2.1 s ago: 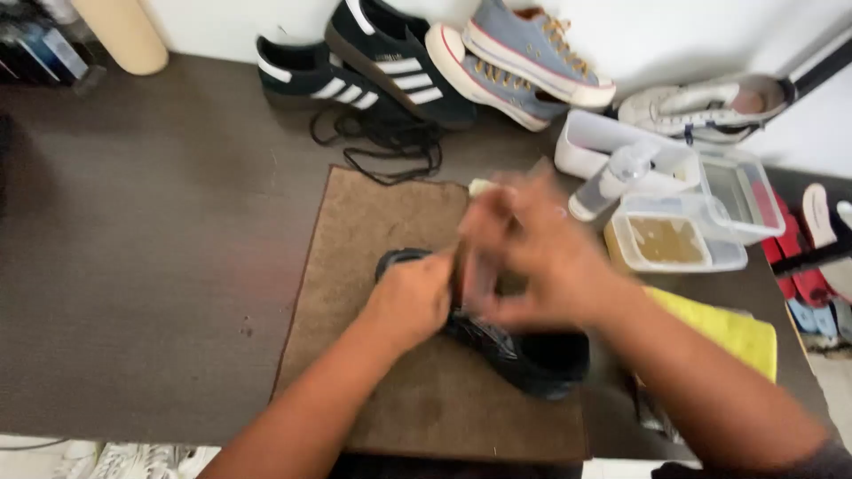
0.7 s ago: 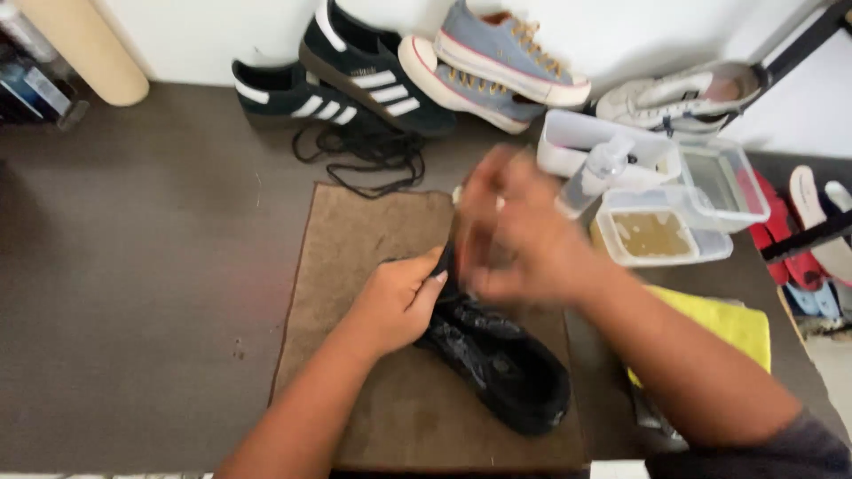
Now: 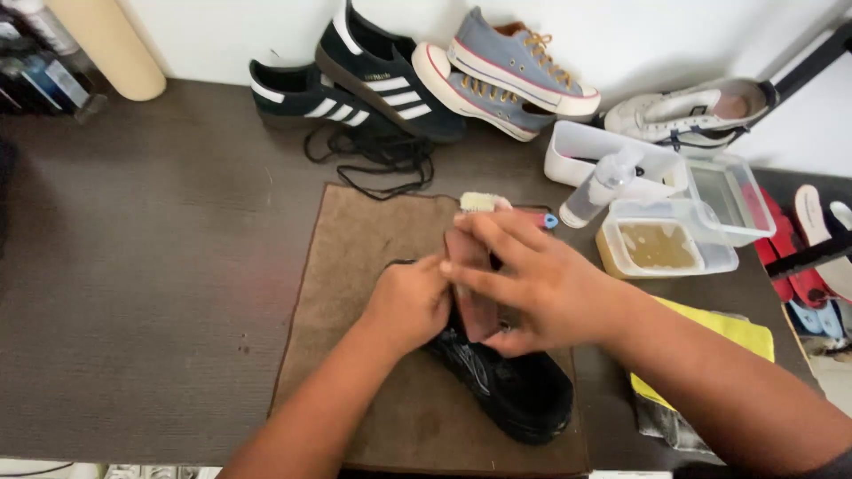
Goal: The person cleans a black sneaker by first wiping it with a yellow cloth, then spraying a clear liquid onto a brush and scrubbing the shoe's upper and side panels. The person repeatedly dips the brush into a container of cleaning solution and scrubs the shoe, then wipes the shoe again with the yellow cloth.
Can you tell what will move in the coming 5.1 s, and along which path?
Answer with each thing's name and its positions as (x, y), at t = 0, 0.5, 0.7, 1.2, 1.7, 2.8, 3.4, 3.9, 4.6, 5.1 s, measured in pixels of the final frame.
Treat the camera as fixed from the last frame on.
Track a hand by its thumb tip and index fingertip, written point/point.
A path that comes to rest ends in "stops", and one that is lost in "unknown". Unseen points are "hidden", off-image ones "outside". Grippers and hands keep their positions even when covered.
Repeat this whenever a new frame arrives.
black sneaker with gray panels: (482, 362) (481, 361) (479, 358) (480, 363) (481, 357) (477, 343) (482, 341) (459, 330) (476, 340) (481, 345)
wooden brush with dark bristles: (473, 286) (477, 281) (486, 258) (478, 279) (477, 275) hidden (540, 244) stops
yellow cloth: (719, 339) (719, 339) (719, 339) (719, 339) (719, 339) (719, 339) (719, 339) (708, 361) (722, 333) (465, 277)
left hand: (443, 286)/(445, 288) (455, 289)/(457, 282) (440, 281)/(464, 245) (440, 286)/(460, 263) (449, 295)/(453, 280) (442, 270)/(452, 232) (441, 269)/(444, 244) (424, 266)/(415, 240) (433, 277)/(425, 246) (390, 275)/(391, 252)
right hand: (478, 333)/(444, 270) (483, 338)/(446, 264) (479, 298)/(471, 222) (479, 340)/(451, 255) (485, 335)/(454, 245) (511, 296)/(534, 255) (578, 286)/(587, 262) (718, 360)/(732, 305) (733, 334)/(698, 322) (471, 297)/(490, 229)

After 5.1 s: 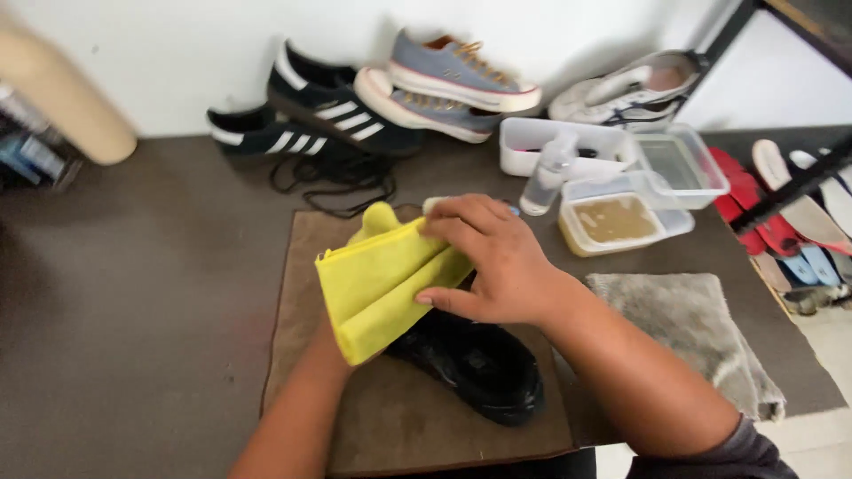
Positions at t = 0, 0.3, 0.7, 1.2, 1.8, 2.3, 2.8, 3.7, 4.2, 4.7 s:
black sneaker with gray panels: (450, 346) (453, 354) (457, 361) (458, 357) (499, 410) (449, 356) (457, 363) (468, 371) (442, 360) (442, 362)
yellow cloth: (389, 279) (378, 291) (382, 274) (392, 276) (403, 290) (581, 148) (400, 274) (366, 282) (406, 232) (390, 278)
left hand: (353, 291)/(351, 270) (346, 304)/(344, 284) (331, 311)/(334, 296) (351, 303)/(357, 287) (379, 284)/(392, 265) (394, 281)/(414, 257) (405, 297)/(411, 294) (396, 297)/(389, 303) (406, 291)/(393, 316) (405, 300)/(404, 300)
right hand: (416, 299)/(424, 233) (405, 312)/(404, 233) (406, 292)/(411, 239) (419, 271)/(411, 228) (426, 405)/(425, 332) (631, 129)/(612, 127) (417, 309)/(392, 245) (390, 329)/(378, 260) (456, 221)/(452, 232) (404, 264)/(420, 266)

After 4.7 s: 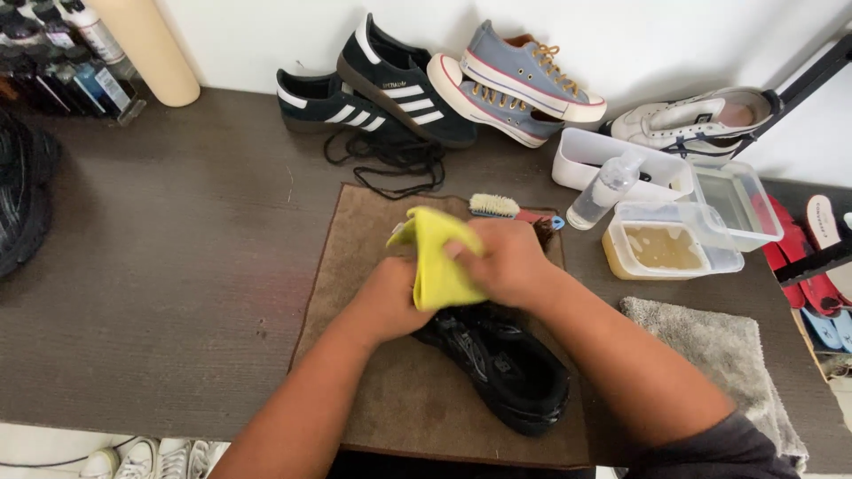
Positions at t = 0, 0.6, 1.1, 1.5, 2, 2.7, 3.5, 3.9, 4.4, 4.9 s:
black sneaker with gray panels: (479, 349) (508, 366) (475, 352) (477, 350) (479, 351) (464, 323) (465, 328) (470, 331) stops
yellow cloth: (442, 258) (450, 285) (500, 206) (450, 237) (420, 262) (794, 264) (733, 337) stops
left hand: (451, 282)/(450, 283) (472, 284)/(474, 263) (451, 264)/(446, 242) (439, 253)/(455, 258) (412, 229)/(424, 225) (397, 235)/(399, 221) (393, 226)/(379, 202) (387, 255)/(358, 212) (494, 358)/(436, 393) (448, 346)/(429, 375)
right hand: (453, 248)/(466, 254) (461, 271)/(485, 253) (533, 261)/(518, 228) (485, 237)/(480, 249) (451, 260)/(463, 256) (816, 277)/(786, 259) (670, 368)/(696, 340) (514, 432)/(554, 337) (512, 426)/(551, 347) (511, 457)/(533, 364)

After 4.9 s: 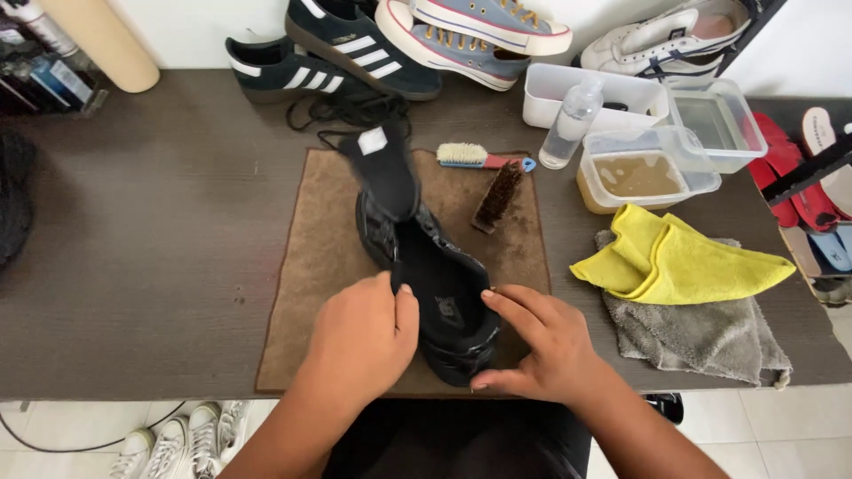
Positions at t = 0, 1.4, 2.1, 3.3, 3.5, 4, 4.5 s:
black sneaker with gray panels: (426, 279) (401, 211) (401, 208) (403, 219) (395, 221) stops
left hand: (403, 290)/(389, 320) (395, 263)/(395, 238) (387, 256)/(385, 234) (393, 228)/(391, 194) (378, 228)/(379, 198) (382, 230)/(382, 204) (372, 226)/(372, 203)
right hand: (470, 388)/(487, 298) (423, 273)/(439, 262) (463, 223)/(468, 200) (588, 116)/(623, 95) (587, 87)/(608, 75) (624, 57)/(619, 89) (512, 210)/(492, 199)

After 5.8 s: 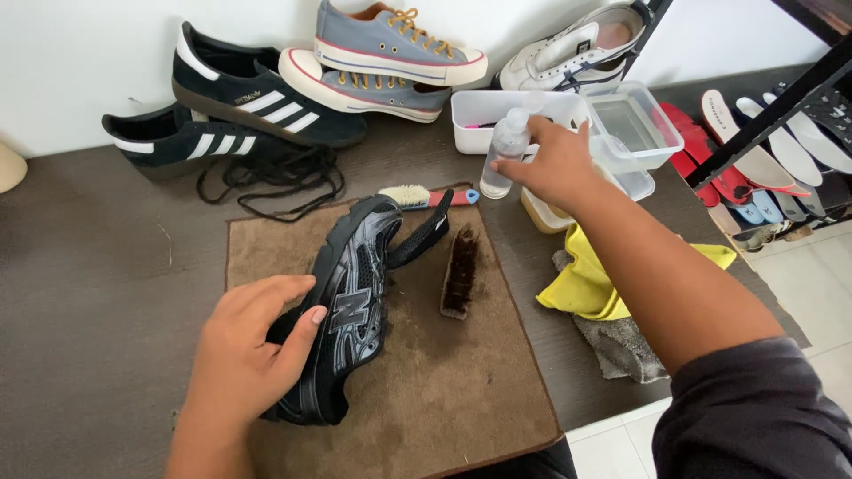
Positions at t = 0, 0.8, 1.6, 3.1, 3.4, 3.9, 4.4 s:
clear plastic bottle: (505, 154) (512, 189) (512, 201) (532, 183) (532, 192) (517, 203) (504, 223)
right hand: (493, 161)/(525, 152) (503, 200)/(484, 190) (503, 213)/(483, 204) (529, 198)/(501, 180) (537, 209)/(508, 182) (505, 207)/(484, 205) (493, 236)/(470, 233)

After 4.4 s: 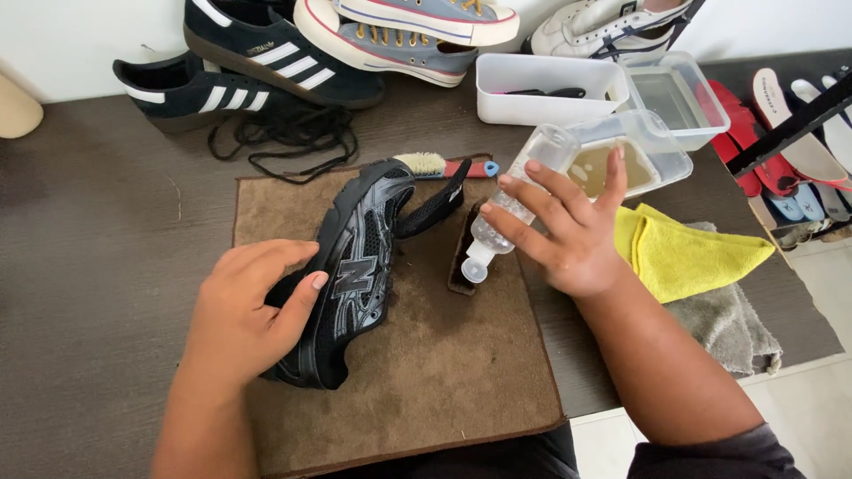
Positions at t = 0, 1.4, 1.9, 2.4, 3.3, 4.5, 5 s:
wooden brush with dark bristles: (465, 253) (465, 253) (465, 253) (465, 253) (465, 253) (474, 256) (538, 196)
yellow cloth: (671, 253) (671, 253) (671, 253) (633, 258) (652, 264) (696, 260) (696, 260)
clear plastic bottle: (522, 197) (535, 112) (538, 116) stops
right hand: (508, 211)/(484, 207) (519, 116)/(550, 89) (525, 126)/(568, 88) (695, 249)/(682, 196) (706, 318)/(687, 294) (504, 268)/(491, 232) (576, 193)/(584, 202)

